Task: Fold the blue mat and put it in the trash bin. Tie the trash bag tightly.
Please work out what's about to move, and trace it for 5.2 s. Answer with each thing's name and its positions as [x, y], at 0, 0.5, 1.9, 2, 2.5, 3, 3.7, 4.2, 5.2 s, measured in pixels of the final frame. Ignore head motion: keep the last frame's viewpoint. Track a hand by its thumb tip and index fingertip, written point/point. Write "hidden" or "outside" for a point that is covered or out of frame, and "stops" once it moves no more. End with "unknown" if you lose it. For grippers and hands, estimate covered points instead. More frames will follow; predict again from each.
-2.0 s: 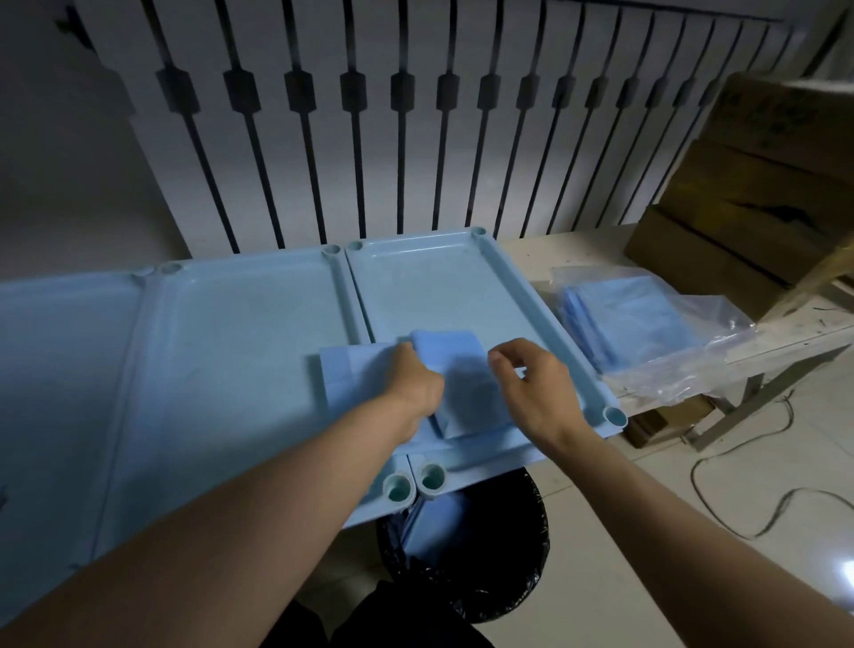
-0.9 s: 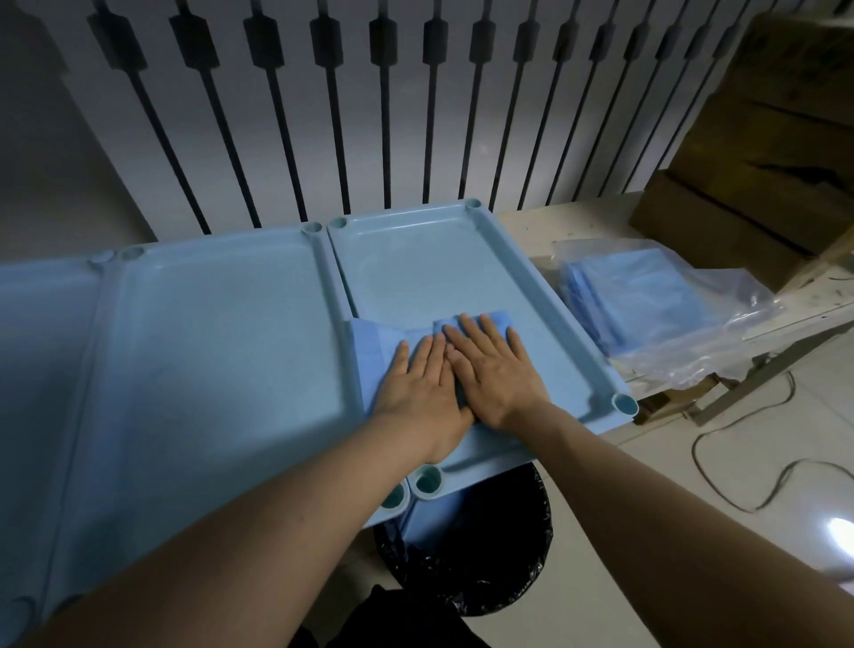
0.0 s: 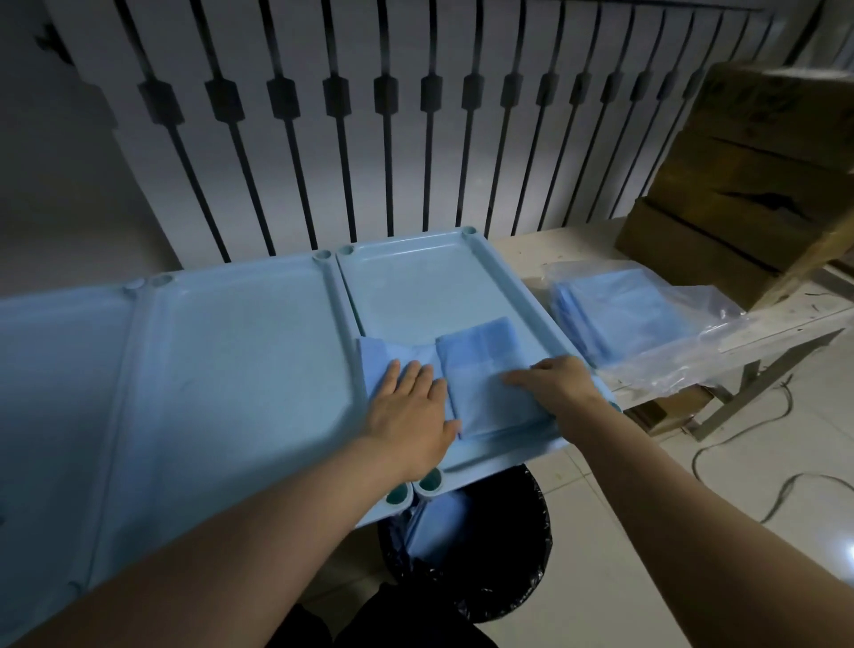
folded blue mat: [456, 383] [477, 380] [440, 379] [442, 388] [435, 415] outside outside outside outside
yellow mesh trash bin: [466, 541] [466, 541] [466, 541] [466, 541] [466, 541] [466, 541] [466, 541] [466, 541] [475, 646]
left hand: [458, 412]/[442, 366] [438, 339]/[440, 346] [473, 430]/[430, 352] [473, 430]/[429, 351] [395, 411]/[363, 368] [410, 514]/[412, 503] [352, 627]/[360, 616] [377, 628]/[384, 627] outside
right hand: [503, 381]/[535, 385] [479, 359]/[506, 359] [443, 377]/[460, 338] [450, 379]/[472, 342] [466, 390]/[489, 387] [443, 543]/[424, 513] [481, 625]/[490, 603] [479, 608]/[477, 644] outside

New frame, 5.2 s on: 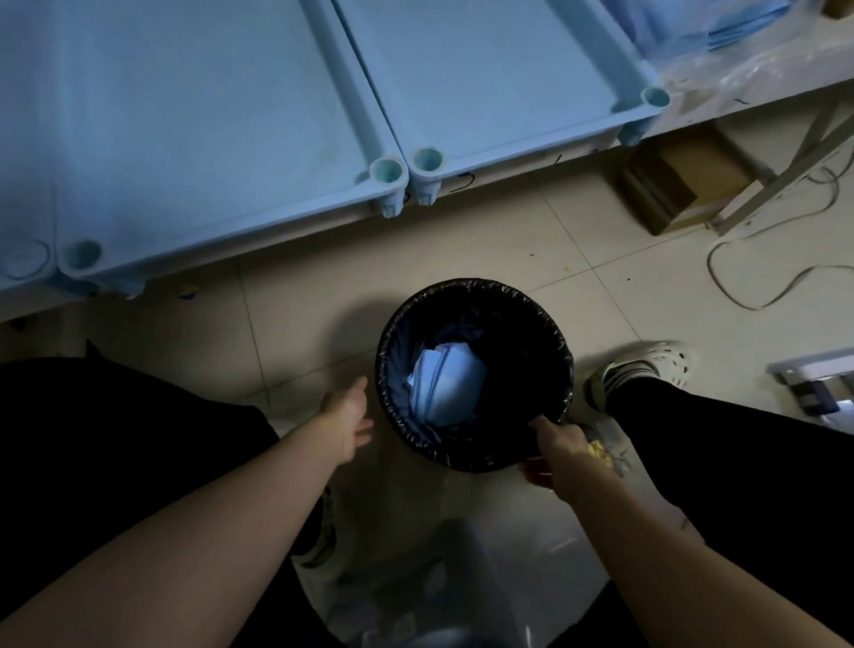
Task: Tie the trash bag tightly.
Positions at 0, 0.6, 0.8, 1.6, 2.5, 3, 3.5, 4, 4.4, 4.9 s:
yellow mesh trash bin: [475, 375] [470, 374] [470, 376] [469, 371] [459, 367] [457, 383] [457, 392] [447, 415] [454, 422] [468, 444]
black trash bag with red drawstring: [480, 374] [480, 374] [480, 374] [473, 363] [466, 361] [465, 383] [468, 407] [467, 439] [485, 451] [490, 476]
left hand: [365, 378]/[361, 389] [385, 400]/[399, 401] [363, 389]/[360, 400] [394, 385]/[393, 386] [379, 347]/[380, 338] [409, 370]/[412, 361] [393, 343]/[398, 340] [408, 356]/[413, 358] [424, 377]/[421, 382] [429, 398]/[429, 405]
right hand: [528, 423]/[526, 438] [530, 432]/[530, 432] [516, 418]/[563, 387] [469, 451]/[425, 422] [444, 448]/[415, 417] [445, 474]/[425, 455] [423, 377]/[416, 352] [419, 339]/[397, 336] [450, 363]/[446, 345] [481, 379]/[481, 364]

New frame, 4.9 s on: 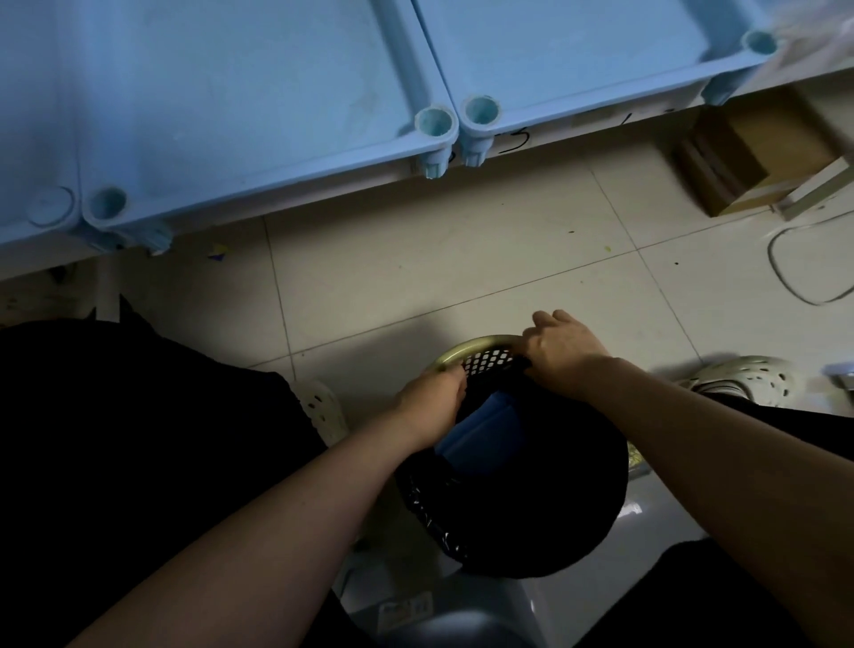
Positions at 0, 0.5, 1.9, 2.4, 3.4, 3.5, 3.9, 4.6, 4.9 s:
yellow mesh trash bin: [507, 434] [504, 464] stops
black trash bag with red drawstring: [515, 461] [460, 381] [472, 350] [482, 351] [464, 332] [468, 330] [489, 333] [496, 338] [492, 340]
left hand: [458, 378]/[457, 384] [349, 311]/[359, 312] [366, 383]/[368, 372] [425, 422]/[409, 417] [370, 304]/[360, 285] [371, 289]/[370, 285] [393, 272]/[388, 274] [406, 280]/[401, 283] [391, 262]/[388, 257]
right hand: [513, 361]/[514, 345] [541, 287]/[542, 279] [598, 314]/[587, 326] [559, 395]/[570, 408] [566, 298]/[569, 311] [573, 291]/[573, 298] [563, 267]/[560, 277] [562, 258]/[576, 301] [570, 242]/[564, 255]

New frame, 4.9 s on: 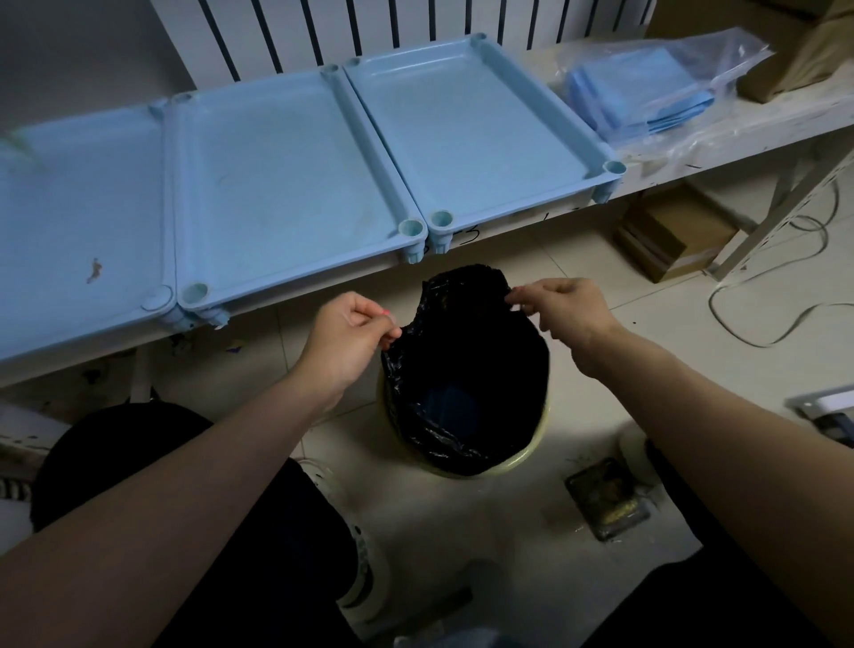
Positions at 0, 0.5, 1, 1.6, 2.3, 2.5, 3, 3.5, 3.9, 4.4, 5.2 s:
black trash bag with red drawstring: [467, 371] [451, 392] [450, 402] [455, 404] [458, 402] [451, 404] [463, 418] [476, 418] [477, 410] [467, 412] [459, 411]
left hand: [388, 320]/[385, 316] [463, 349]/[441, 297] [456, 313]/[467, 334] [413, 302]/[431, 321] [393, 270]/[414, 297] [405, 263]/[423, 292] [469, 269]/[475, 253] [463, 373]/[469, 374] [444, 343]/[460, 361] [422, 336]/[442, 350] [451, 338]/[461, 360]
right hand: [513, 296]/[512, 306] [482, 277]/[484, 294] [458, 347]/[445, 316] [460, 341]/[470, 341] [467, 383]/[465, 375] [451, 363]/[457, 351] [435, 360]/[438, 366] [467, 320]/[455, 345] [484, 306]/[464, 336] [504, 302]/[501, 340] [477, 318]/[503, 346]

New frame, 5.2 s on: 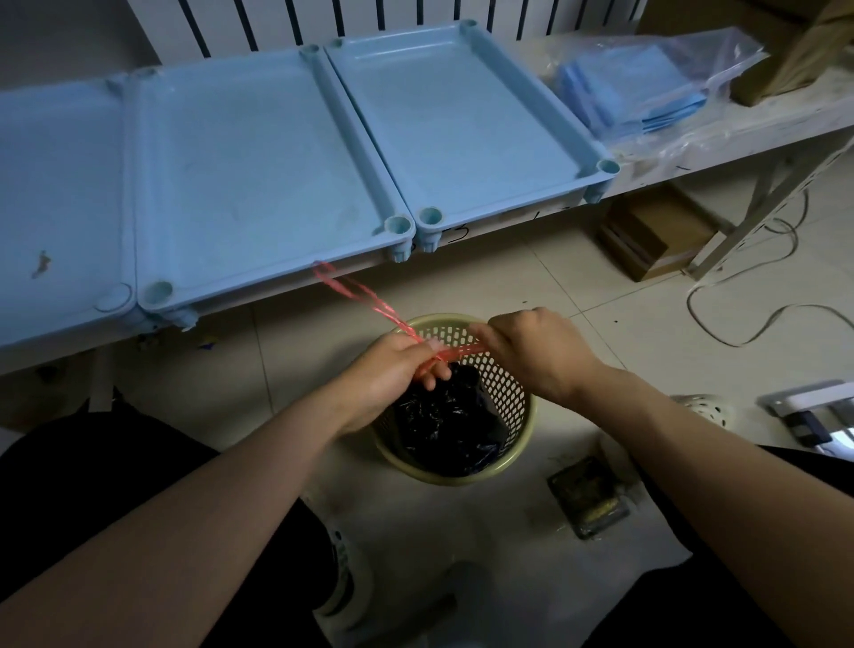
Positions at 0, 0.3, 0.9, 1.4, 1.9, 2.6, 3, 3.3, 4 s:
left hand: [439, 342]/[450, 365] [438, 377]/[447, 361] [438, 362]/[429, 362] [431, 356]/[420, 358] [423, 361]/[432, 354] [371, 363]/[373, 393] [392, 351]/[400, 380] [441, 368]/[442, 363] [439, 364]/[445, 379]
right hand: [467, 322]/[493, 350] [444, 375]/[470, 397] [444, 366]/[429, 367] [441, 362]/[423, 340] [477, 315]/[456, 339] [515, 326]/[516, 342] [514, 328]/[513, 349] [471, 290]/[469, 317] [451, 338]/[477, 362]

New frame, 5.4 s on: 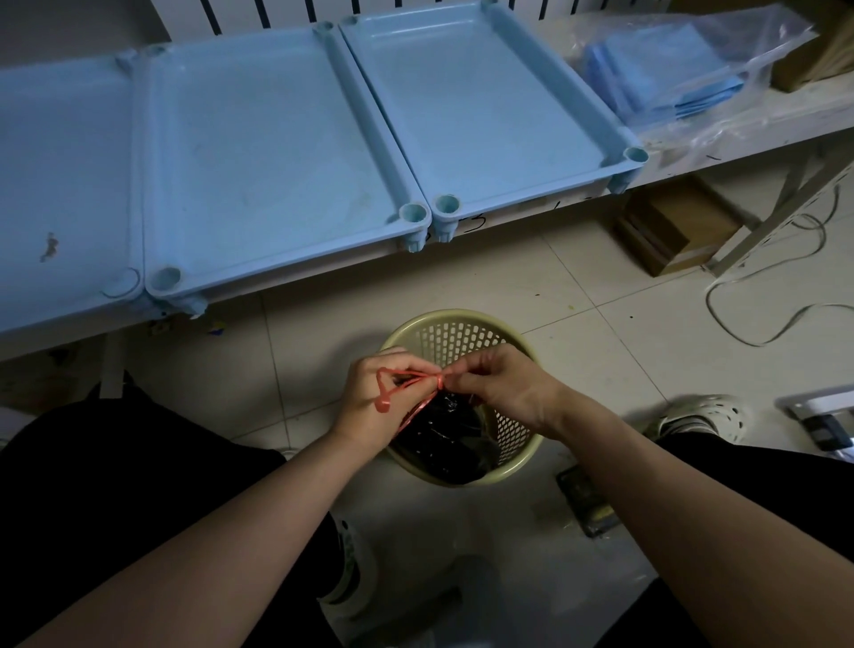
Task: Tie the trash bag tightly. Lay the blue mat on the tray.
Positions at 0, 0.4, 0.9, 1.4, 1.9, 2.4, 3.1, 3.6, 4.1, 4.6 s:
yellow mesh trash bin: [460, 397] [460, 397] [460, 397] [460, 397] [454, 388] [499, 307] [495, 315] stops
black trash bag with red drawstring: [447, 433] [449, 424] [460, 423] [477, 397] [447, 404] [492, 315] stops
clear plastic bag of blue mats: [671, 71] [671, 71] [671, 71] [671, 71] [671, 71] [671, 71] [671, 71] [671, 71] [693, 27] outside
left hand: [438, 377]/[440, 367] [421, 375]/[414, 383] [446, 374]/[445, 383] [485, 451]/[484, 394] [468, 446]/[453, 423] [460, 329]/[450, 302] [441, 240]/[452, 246] [432, 85]/[448, 102] [489, 72]/[500, 89] outside/[491, 46]
right hand: [448, 384]/[438, 386] [465, 359]/[481, 360] [462, 354]/[460, 361] [520, 401]/[548, 382] [523, 412]/[519, 402] [545, 354]/[542, 349] [569, 247]/[555, 259] [621, 108]/[607, 121] [689, 31]/[682, 88] outside

